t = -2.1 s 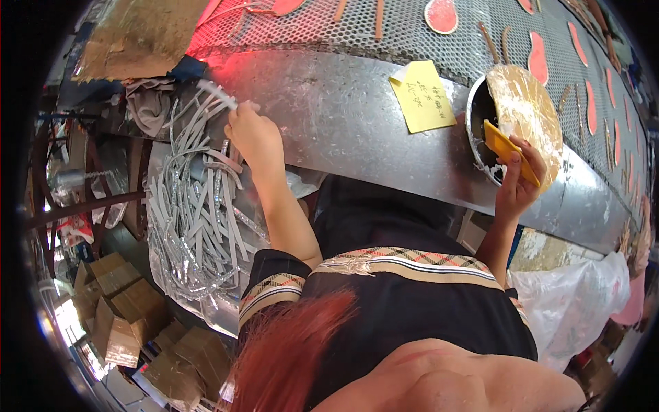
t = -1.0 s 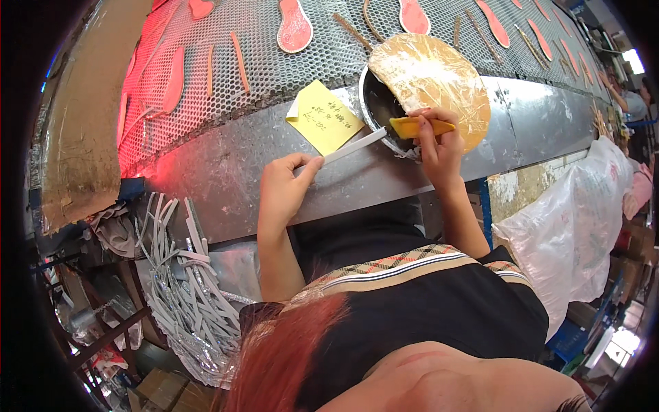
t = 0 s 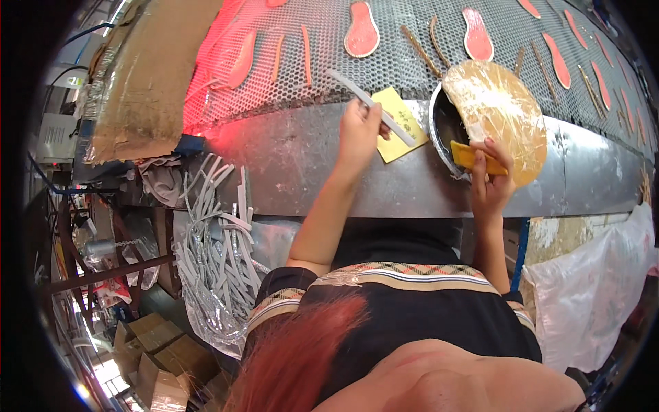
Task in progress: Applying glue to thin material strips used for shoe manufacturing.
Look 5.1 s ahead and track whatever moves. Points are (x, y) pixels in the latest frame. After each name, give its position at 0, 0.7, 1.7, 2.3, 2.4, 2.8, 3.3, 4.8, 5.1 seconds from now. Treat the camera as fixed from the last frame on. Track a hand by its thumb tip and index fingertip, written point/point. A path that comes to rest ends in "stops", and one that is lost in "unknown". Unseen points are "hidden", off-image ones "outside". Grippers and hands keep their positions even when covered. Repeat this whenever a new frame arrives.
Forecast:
yellow glue scraper: (478, 160) (475, 157) (476, 155) (469, 158) (479, 156) (465, 153) (474, 159) (476, 157) (469, 156)
thin grey strip: hidden (242, 195) (342, 136) (363, 114) (402, 145) (392, 158) (369, 139) (259, 75) (259, 75)
thin grey strip: hidden hidden (358, 148) (360, 146) (360, 146) (360, 146) (360, 146) (390, 153) (399, 156)
left hand: (378, 100)/(376, 97) (255, 187)/(235, 184) (330, 146)/(326, 132) (338, 137)/(335, 130) (366, 153)/(363, 147) (379, 165)/(374, 160) (382, 134)/(379, 129) (384, 153)/(381, 150) (405, 156)/(400, 154)
right hand: (480, 154)/(487, 143) (479, 154)/(490, 136) (474, 156)/(476, 143) (469, 159)/(470, 143) (474, 158)/(476, 142) (461, 155)/(466, 140) (466, 159)/(468, 149) (473, 158)/(484, 145) (469, 154)/(483, 143)

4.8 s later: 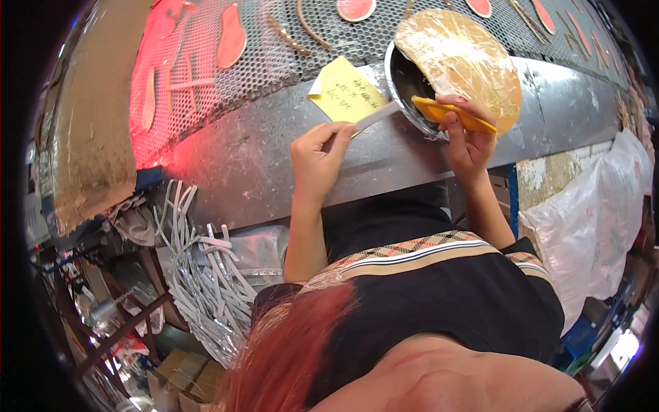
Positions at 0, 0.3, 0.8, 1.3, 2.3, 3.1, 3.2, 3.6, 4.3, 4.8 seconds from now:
thin grey strip: (355, 128) (365, 129) (344, 103) (338, 101) hidden hidden hidden hidden hidden hidden
thin grey strip: hidden hidden hidden hidden hidden (230, 165) (274, 152) (298, 155) (298, 155) (283, 144)
left hand: (348, 129)/(344, 126) (371, 127)/(366, 126) (337, 99)/(334, 92) (321, 94)/(319, 94) (173, 222)/(154, 219) (246, 158)/(238, 137) (282, 149)/(276, 123) (300, 138)/(292, 86) (291, 138)/(283, 124) (276, 160)/(270, 145)
right hand: (447, 115)/(458, 99) (443, 112)/(457, 97) (448, 115)/(460, 104) (442, 116)/(451, 110) (465, 109)/(471, 97) (458, 113)/(461, 101) stops

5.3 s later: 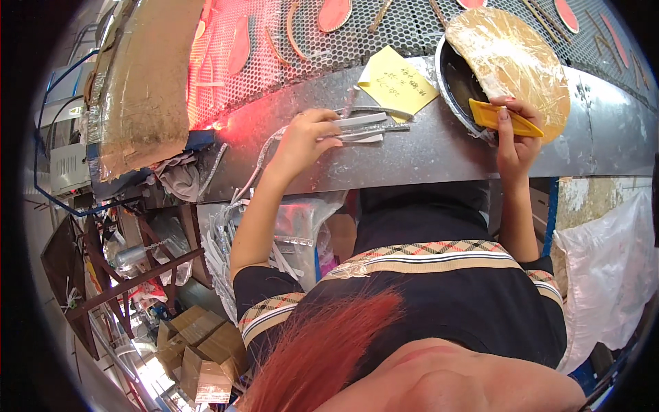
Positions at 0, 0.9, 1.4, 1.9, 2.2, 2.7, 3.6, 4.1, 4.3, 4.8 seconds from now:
yellow glue scraper: (504, 118) (492, 120) (494, 118) (493, 113) (489, 108) (502, 119) (493, 113) (488, 108) (503, 110) (500, 112)
thin grey strip: (340, 125) (385, 102) (411, 104) (424, 114) (426, 113) (407, 81) (400, 75) (398, 76) (330, 48) (275, 19)
thin grey strip: (338, 132) (389, 120) (412, 120) (424, 133) (425, 131) (392, 87) (389, 82) (386, 85) (358, 47) (245, 54)
left hand: (337, 142)/(336, 129) (372, 129)/(375, 116) (403, 125)/(402, 115) (409, 138)/(412, 127) (407, 135)/(412, 122) (374, 59)/(377, 59) (381, 66)/(369, 63) (380, 72)/(364, 68) (347, 34)/(340, 32) (286, 20)/(277, 22)
right hand: (504, 112)/(508, 101) (486, 116)/(489, 102) (489, 114)/(503, 105) (486, 107)/(494, 100) (483, 101)/(491, 93) (492, 112)/(499, 106) (487, 101)/(495, 96) (479, 97)/(485, 93) (498, 99)/(505, 96) (497, 105)/(504, 103)

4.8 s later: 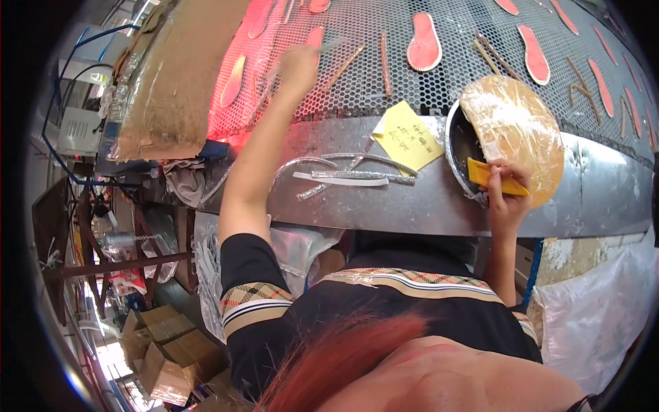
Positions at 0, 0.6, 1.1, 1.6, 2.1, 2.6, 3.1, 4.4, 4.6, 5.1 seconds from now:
yellow glue scraper: (496, 177) (496, 178) (489, 179) (489, 180) (484, 180) (484, 182) (491, 181) (501, 182) (477, 169) (492, 175)
thin grey strip: (309, 51) (338, 86) stops
thin grey strip: (273, 77) (251, 97) (251, 97) (251, 97) (251, 97) (251, 97) hidden hidden hidden hidden
thin grey strip: (341, 181) (341, 181) (341, 181) (341, 181) (347, 177) (347, 188) (418, 169) (406, 135) (394, 135) (311, 49)
thin silver-grey strip: (360, 175) (360, 175) (360, 175) (360, 175) (360, 175) (360, 175) (397, 161) (378, 155) (377, 161) (296, 28)
left hand: (317, 54)/(309, 53) (332, 164)/(331, 143) (313, 164)/(313, 154) (302, 155)/(305, 145) (353, 185)/(363, 172) (343, 194)/(349, 182) (403, 177)/(402, 168) (387, 122)/(394, 123) (391, 129)/(397, 131) (293, 17)/(307, 23)
right hand: (495, 170)/(501, 169) (496, 180)/(503, 169) (490, 180)/(495, 168) (488, 179)/(493, 169) (482, 177)/(485, 168) (482, 179)/(488, 169) (488, 178)/(495, 170) (493, 172)/(505, 169) (477, 164)/(487, 159) (488, 168)/(497, 166)

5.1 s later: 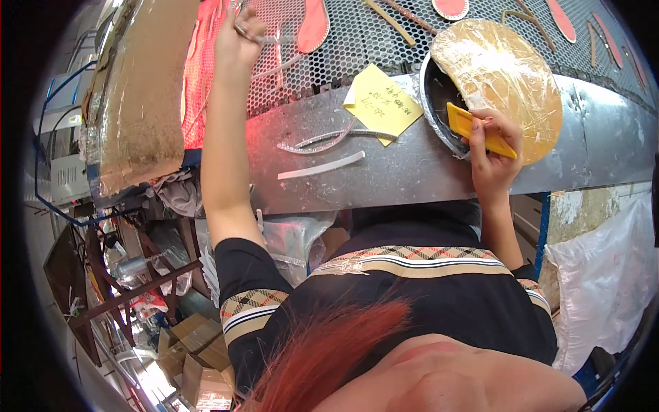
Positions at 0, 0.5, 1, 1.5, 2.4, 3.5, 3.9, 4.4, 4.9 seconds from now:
yellow glue scraper: (480, 131) (494, 141) (468, 137) (472, 134) (481, 144) (466, 139) (482, 136) (469, 140) (470, 135)
thin grey strip: (319, 139) (392, 137) (357, 88) (374, 105) hidden hidden hidden hidden hidden
thin silver-grey strip: (348, 133) (348, 133) (348, 133) (348, 133) (348, 133) (364, 125) (391, 131) (337, 94) (368, 101)
thin silver-grey strip: (315, 150) hidden hidden hidden (325, 145) (345, 134) (373, 142) (359, 124) (400, 123)
thin silver-grey strip: (322, 168) (322, 168) (322, 168) (322, 168) (322, 168) (323, 148) (354, 151) (309, 113) (361, 120)
left hand: (232, 12)/(247, 14) (385, 140)/(385, 138) (360, 100)/(369, 85) (356, 94)/(359, 92) (327, 147)/(321, 126) (348, 139)/(352, 124) (373, 144)/(395, 128) (356, 105)/(360, 91) (368, 90)/(369, 91)
right hand: (474, 124)/(484, 120) (487, 137)/(505, 130) (460, 132)/(464, 127) (461, 126)/(478, 123) (476, 136)/(486, 135) (463, 136)/(470, 124) (479, 130)/(492, 120) (465, 134)/(470, 127) (463, 129)/(476, 123)

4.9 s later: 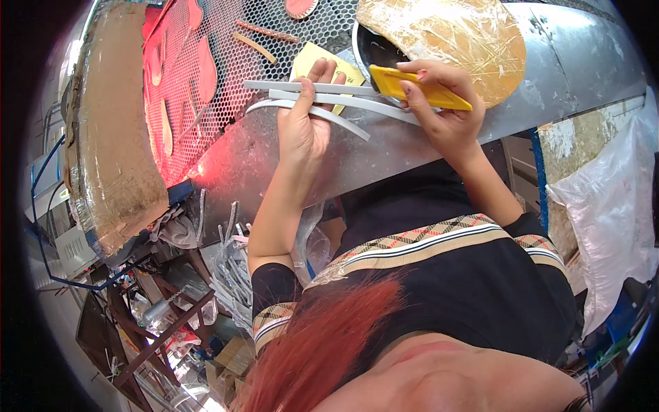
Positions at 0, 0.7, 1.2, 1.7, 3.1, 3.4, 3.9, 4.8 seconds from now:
yellow glue scraper: (419, 89) (427, 91) (442, 88) (420, 91) (416, 92) (436, 86) (421, 92) (425, 89)
thin silver-grey strip: (312, 88) (218, 62) hidden hidden hidden hidden hidden hidden
thin silver-grey strip: (345, 100) (235, 99) (310, 73) (266, 85) hidden hidden hidden hidden
thin silver-grey strip: (309, 108) (211, 86) (275, 94) (225, 87) (327, 44) (349, 106) (305, 85) outside
left hand: (305, 77)/(308, 78) (217, 57)/(227, 60) (255, 69)/(262, 55) (221, 62)/(241, 44) (324, 44)/(318, 47) (344, 106)/(339, 111) (309, 84)/(315, 73) outside
right hand: (410, 85)/(421, 74) (422, 84)/(431, 77) (425, 83)/(444, 76) (408, 86)/(415, 76) (410, 91)/(410, 81) (428, 82)/(435, 70) (414, 89)/(417, 81) (417, 83)/(421, 74)

